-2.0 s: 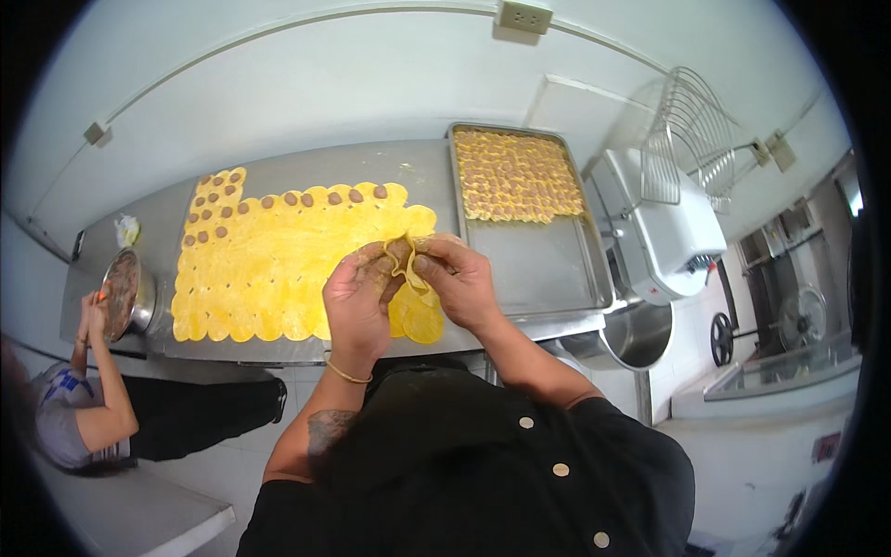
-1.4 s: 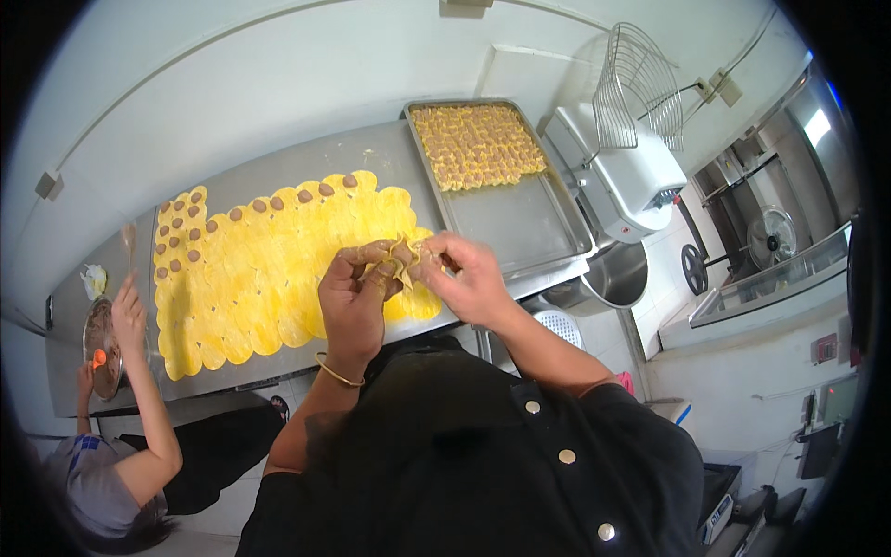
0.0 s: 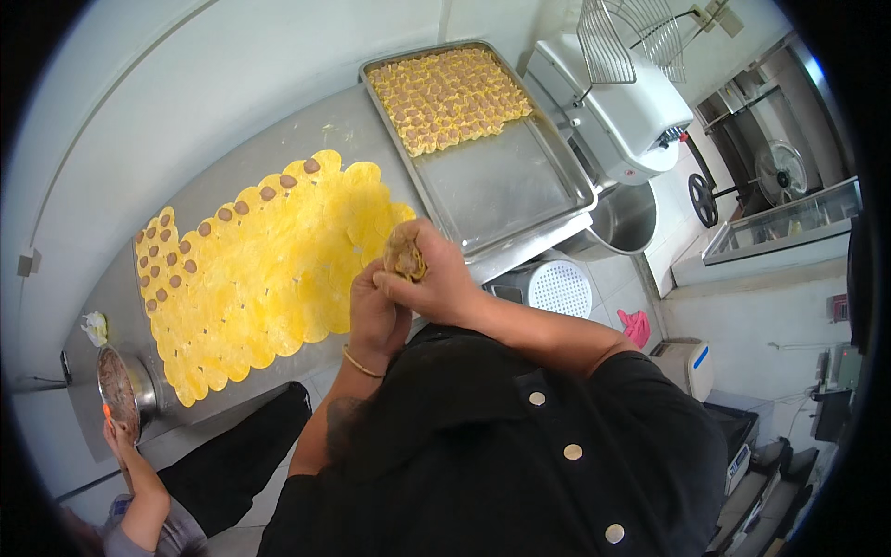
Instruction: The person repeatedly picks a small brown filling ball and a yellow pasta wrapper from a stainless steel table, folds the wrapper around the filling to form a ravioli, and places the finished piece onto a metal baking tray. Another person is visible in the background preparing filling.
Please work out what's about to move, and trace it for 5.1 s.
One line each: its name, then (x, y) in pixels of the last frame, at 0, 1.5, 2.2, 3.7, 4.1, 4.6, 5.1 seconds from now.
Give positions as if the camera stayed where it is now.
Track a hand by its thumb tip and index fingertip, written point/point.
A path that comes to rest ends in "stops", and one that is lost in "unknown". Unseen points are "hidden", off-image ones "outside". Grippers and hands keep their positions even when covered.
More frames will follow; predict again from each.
yellow wrapper with brown filling: (405, 259) (514, 129) hidden hidden hidden hidden hidden
yellow wrapper with brown filling: (166, 235) hidden (161, 235) (393, 152) (382, 178) (359, 277) (360, 289)
left hand: (401, 271)/(409, 252) (458, 161)/(468, 162) (259, 282)/(269, 271) (374, 157)/(373, 150) (362, 196)/(363, 183) (357, 270)/(349, 254) (354, 268)/(354, 255)
right hand: (383, 276)/(396, 241) (505, 132)/(513, 124) (194, 215)/(185, 228) (404, 166)/(393, 159) (389, 170)/(378, 166) (392, 246)/(378, 233) (397, 261)/(398, 249)

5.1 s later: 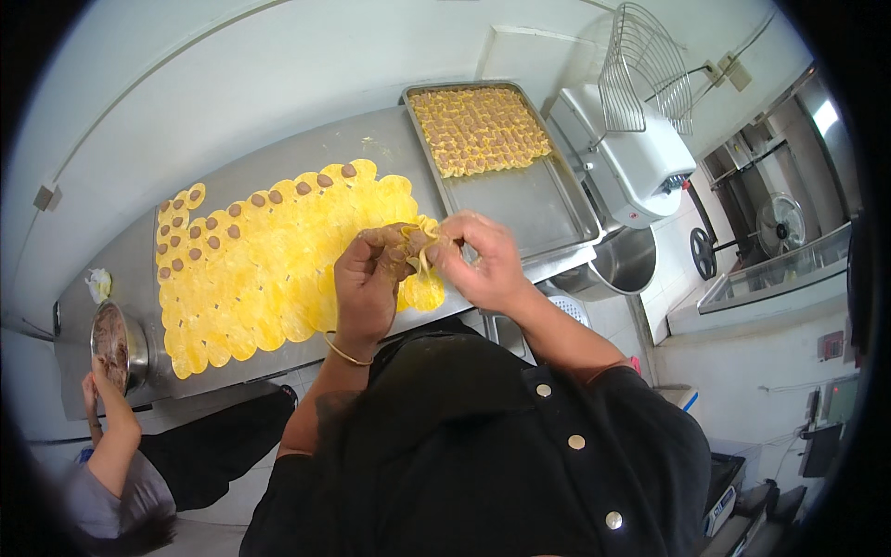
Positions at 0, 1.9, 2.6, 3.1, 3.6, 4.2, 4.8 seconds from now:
yellow wrapper with brown filling: (420, 245) (533, 211) (528, 174) hidden hidden hidden hidden
yellow wrapper with brown filling: (195, 195) (195, 195) (195, 195) (195, 195) (195, 195) (375, 126) (399, 175)
left hand: (397, 249)/(399, 237) (500, 196)/(519, 206) (516, 176)/(521, 180) (450, 190)/(460, 194) (312, 257)/(328, 253) (340, 236)/(354, 234) (391, 187)/(394, 176)
right hand: (436, 248)/(437, 239) (525, 216)/(532, 199) (529, 175)/(531, 171) (499, 157)/(504, 148) (231, 185)/(220, 191) (398, 137)/(393, 135) (411, 192)/(409, 186)

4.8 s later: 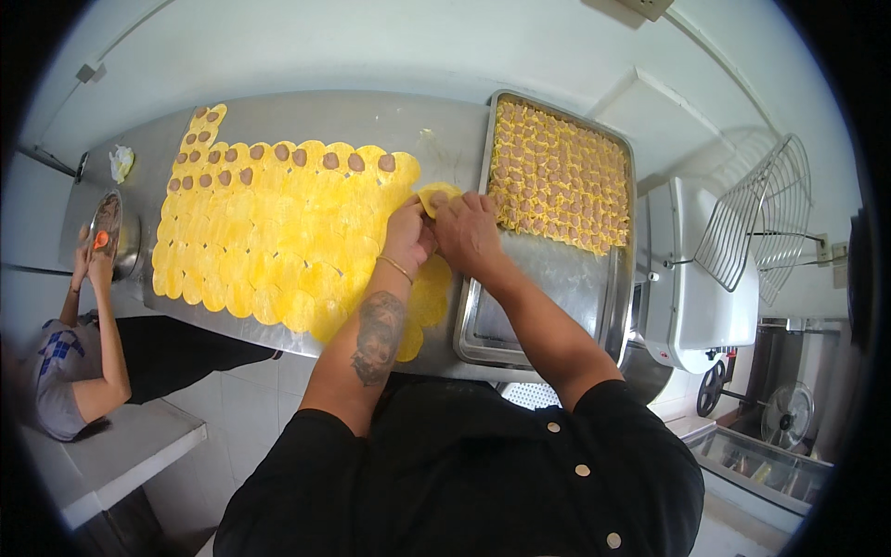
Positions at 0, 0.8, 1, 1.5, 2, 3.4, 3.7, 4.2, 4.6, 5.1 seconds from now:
yellow wrapper with brown filling: (437, 199) (348, 311) (307, 368) (252, 404) (209, 372) (512, 329) (591, 296) (607, 256) hidden hidden
left hand: (427, 201)/(437, 189) (333, 313)/(339, 299) (298, 351)/(301, 334) (269, 376)/(265, 365) (235, 352)/(226, 339) (474, 290)/(500, 299) (566, 257)/(576, 274) (583, 259)/(588, 263) (543, 276)/(547, 280) (320, 261)/(336, 255)
right hand: (442, 223)/(444, 214) (383, 297)/(380, 275) (351, 356)/(352, 326) (307, 390)/(312, 375) (260, 375)/(268, 368) (499, 328)/(526, 303) (571, 302)/(584, 292) (597, 260)/(600, 256) (603, 276)/(608, 264) (303, 121)/(289, 115)

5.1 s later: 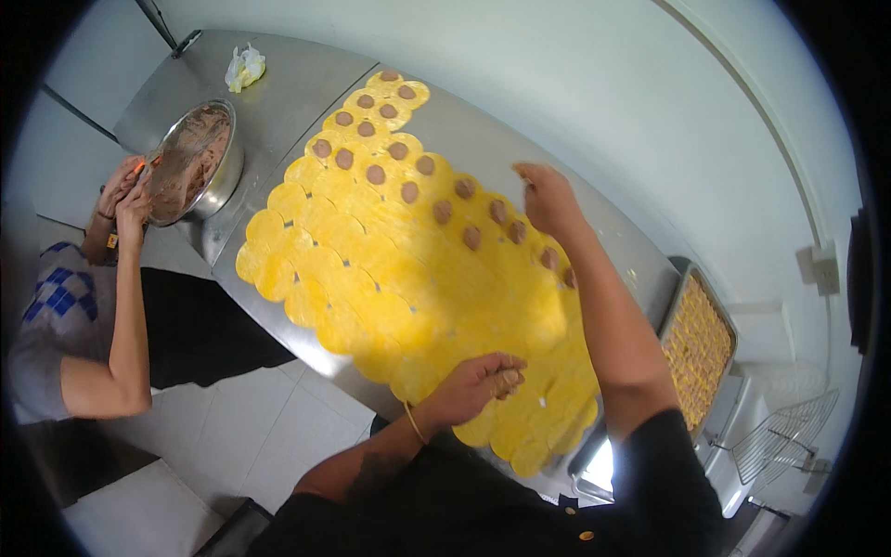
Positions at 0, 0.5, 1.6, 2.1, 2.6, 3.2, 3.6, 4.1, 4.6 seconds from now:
yellow wrapper with brown filling: (408, 93) (501, 124) (620, 377) (575, 446) outside outside outside (548, 538) (631, 504)
left hand: (511, 375)/(521, 369) (431, 356)/(449, 354) (604, 358)/(612, 345) (556, 429)/(563, 413) (485, 541)/(497, 529) (505, 552)/(514, 550) (490, 539)/(498, 530) (517, 514)/(535, 494) (612, 490)/(623, 482)
right hand: (534, 187)/(517, 165) (533, 154)/(527, 149) (618, 394)/(623, 379) (588, 419)/(580, 412) (520, 532)/(526, 517) outside/(549, 554) (493, 547)/(560, 527) (515, 513)/(555, 500) (615, 506)/(633, 488)

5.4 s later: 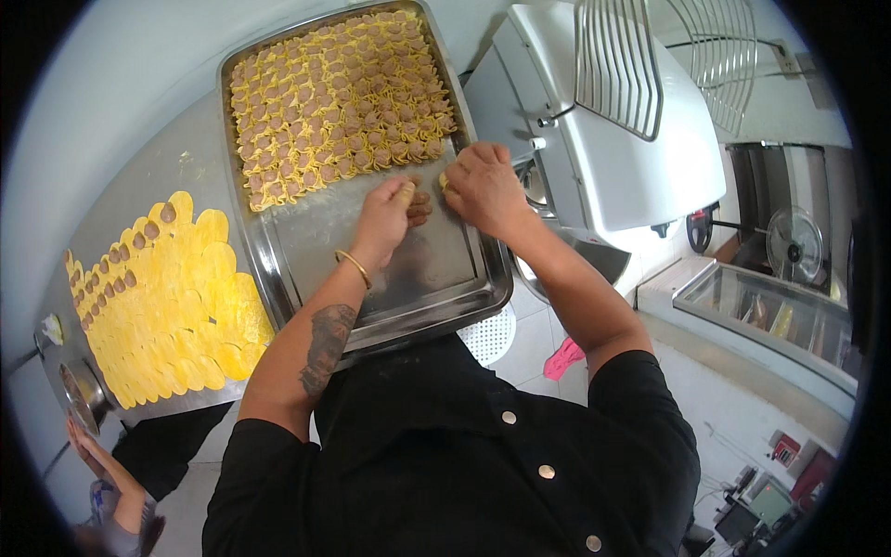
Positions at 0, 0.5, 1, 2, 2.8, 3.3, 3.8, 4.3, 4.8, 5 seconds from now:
yellow wrapper with brown filling: (448, 180) (454, 137) hidden hidden hidden hidden hidden hidden hidden hidden
yellow wrapper with brown filling: (78, 274) (78, 274) (78, 274) (78, 274) (103, 209) (186, 155) (202, 258) (146, 360) (134, 470) (135, 476)
left hand: (412, 179)/(424, 182) (444, 181)/(436, 173) (366, 220)/(371, 213) (181, 364)/(185, 355) (150, 370)/(153, 362) (193, 234)/(203, 221) (206, 244)/(211, 226) (155, 344)/(152, 327) (142, 442)/(135, 437) (143, 441)/(136, 437)
right hand: (453, 193)/(454, 177) (458, 150)/(455, 112) (413, 240)/(408, 222) (198, 198)/(187, 193) (129, 184)/(130, 183) (222, 150)/(221, 139) (245, 258)/(238, 244) (175, 319)/(172, 301) (145, 427)/(143, 419) (156, 448)/(155, 443)

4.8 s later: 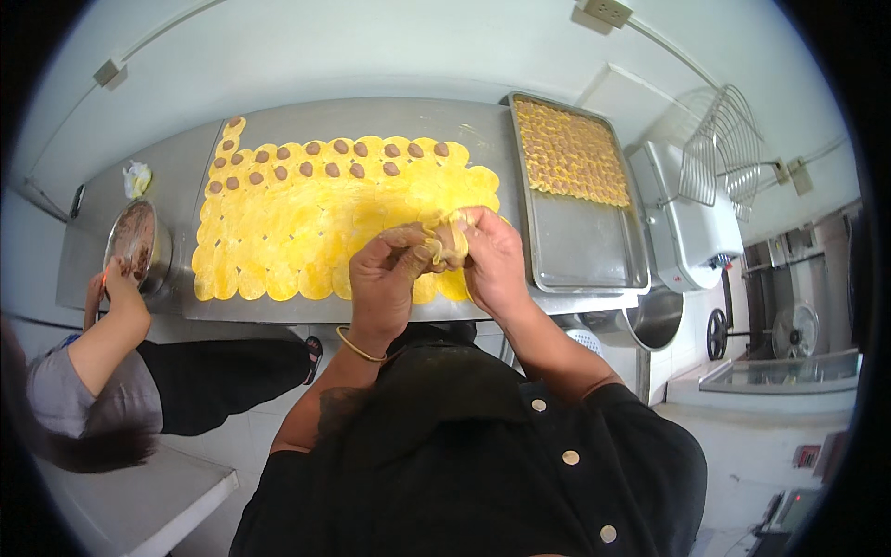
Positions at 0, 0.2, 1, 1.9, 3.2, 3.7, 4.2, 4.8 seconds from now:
yellow wrapper with brown filling: (445, 240) (437, 247) (502, 239) (565, 216) hidden hidden hidden hidden
yellow wrapper with brown filling: (234, 125) (234, 125) (234, 125) (234, 125) (237, 128) (427, 116) (484, 155) (530, 173)
left hand: (422, 246)/(422, 234) (417, 248)/(416, 236) (475, 243)/(482, 227) (524, 199)/(536, 209) (332, 289)/(340, 285) (372, 247)/(380, 244) (474, 180)/(478, 178) (505, 167)/(509, 156)
right hand: (458, 229)/(450, 225) (454, 255)/(458, 249) (462, 243)/(486, 199) (550, 237)/(556, 217) (261, 132)/(251, 134) (461, 131)/(448, 128) (492, 174)/(489, 167) (518, 200)/(512, 198)

